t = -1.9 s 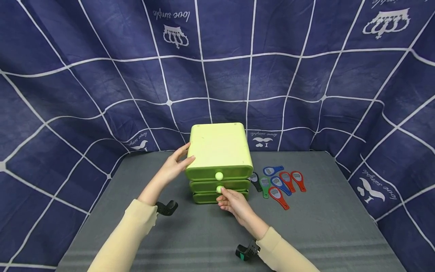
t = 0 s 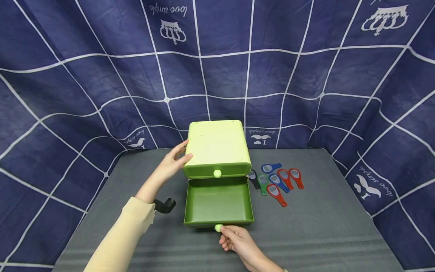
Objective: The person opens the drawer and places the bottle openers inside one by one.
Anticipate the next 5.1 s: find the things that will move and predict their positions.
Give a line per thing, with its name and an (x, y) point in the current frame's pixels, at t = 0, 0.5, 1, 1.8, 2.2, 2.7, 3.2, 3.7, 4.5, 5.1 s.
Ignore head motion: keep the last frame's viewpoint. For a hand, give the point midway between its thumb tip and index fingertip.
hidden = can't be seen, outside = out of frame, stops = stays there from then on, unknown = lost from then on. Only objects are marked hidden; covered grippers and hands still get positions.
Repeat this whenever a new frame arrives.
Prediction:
red bottle opener: (276, 194) (276, 194) (276, 194) (276, 194) (275, 193) (276, 193) (278, 196) (268, 190) (241, 192) (221, 198)
right hand: (215, 233) (223, 240) (254, 219) (276, 190) (277, 194) (279, 199) (281, 204) (270, 197) (242, 200) (222, 205)

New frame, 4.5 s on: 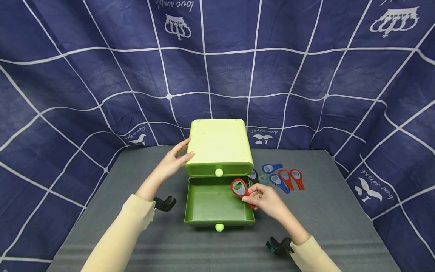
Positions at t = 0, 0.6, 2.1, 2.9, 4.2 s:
red bottle opener: (243, 192) (223, 197) (216, 204) stops
right hand: (243, 200) (223, 205) (232, 193) (269, 182) (280, 190)

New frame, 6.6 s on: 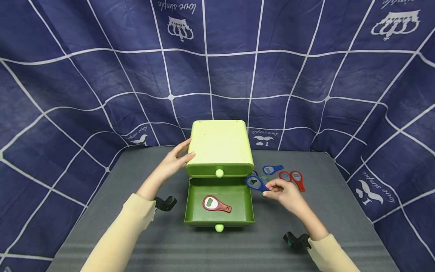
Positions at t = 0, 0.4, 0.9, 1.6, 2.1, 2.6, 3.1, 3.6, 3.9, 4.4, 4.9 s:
blue bottle opener: (258, 185) (243, 190) (220, 197) stops
right hand: (263, 193) (249, 199) (225, 207) (220, 202) (221, 202) (231, 189) (254, 180) (268, 178) (268, 181) (266, 184) (266, 187)

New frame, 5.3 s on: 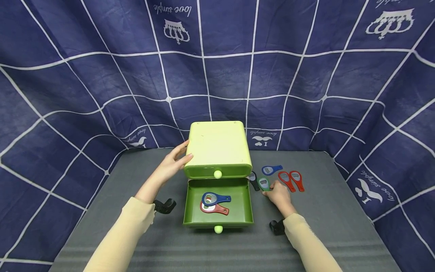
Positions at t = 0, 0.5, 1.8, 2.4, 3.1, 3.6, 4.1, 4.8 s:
green bottle opener: (265, 186) (266, 190) (243, 192) (231, 193) stops
right hand: (267, 195) (267, 200) (245, 204) (230, 200) (227, 200) (222, 202) (218, 222) (211, 251)

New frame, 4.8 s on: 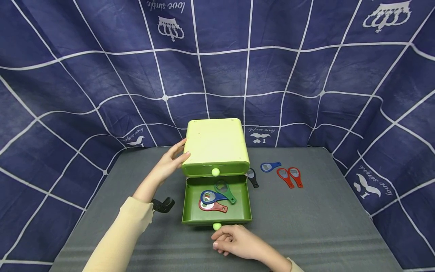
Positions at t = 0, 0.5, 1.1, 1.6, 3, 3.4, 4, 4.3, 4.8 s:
green plastic drawer with round knob: (217, 210) (217, 210) (216, 208) (216, 202) (217, 187) (217, 184) stops
right hand: (209, 249) (208, 242) (209, 231) (209, 222) (212, 195) (212, 191) stops

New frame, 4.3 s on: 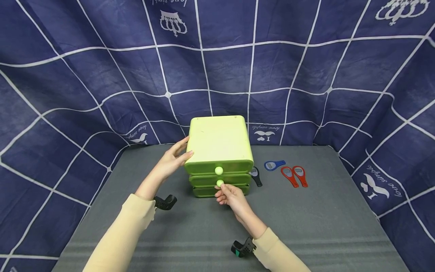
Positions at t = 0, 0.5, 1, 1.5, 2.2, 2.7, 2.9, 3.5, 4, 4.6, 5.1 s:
green plastic drawer with round knob: (214, 193) (214, 193) (214, 193) (214, 193) (214, 193) (220, 192) (220, 192) (220, 193) (221, 197) (221, 206) (220, 212)
right hand: (215, 188) (215, 187) (216, 189) (218, 202) (217, 200) (217, 199) (217, 199) (217, 199) (216, 206) (216, 224) (216, 237)

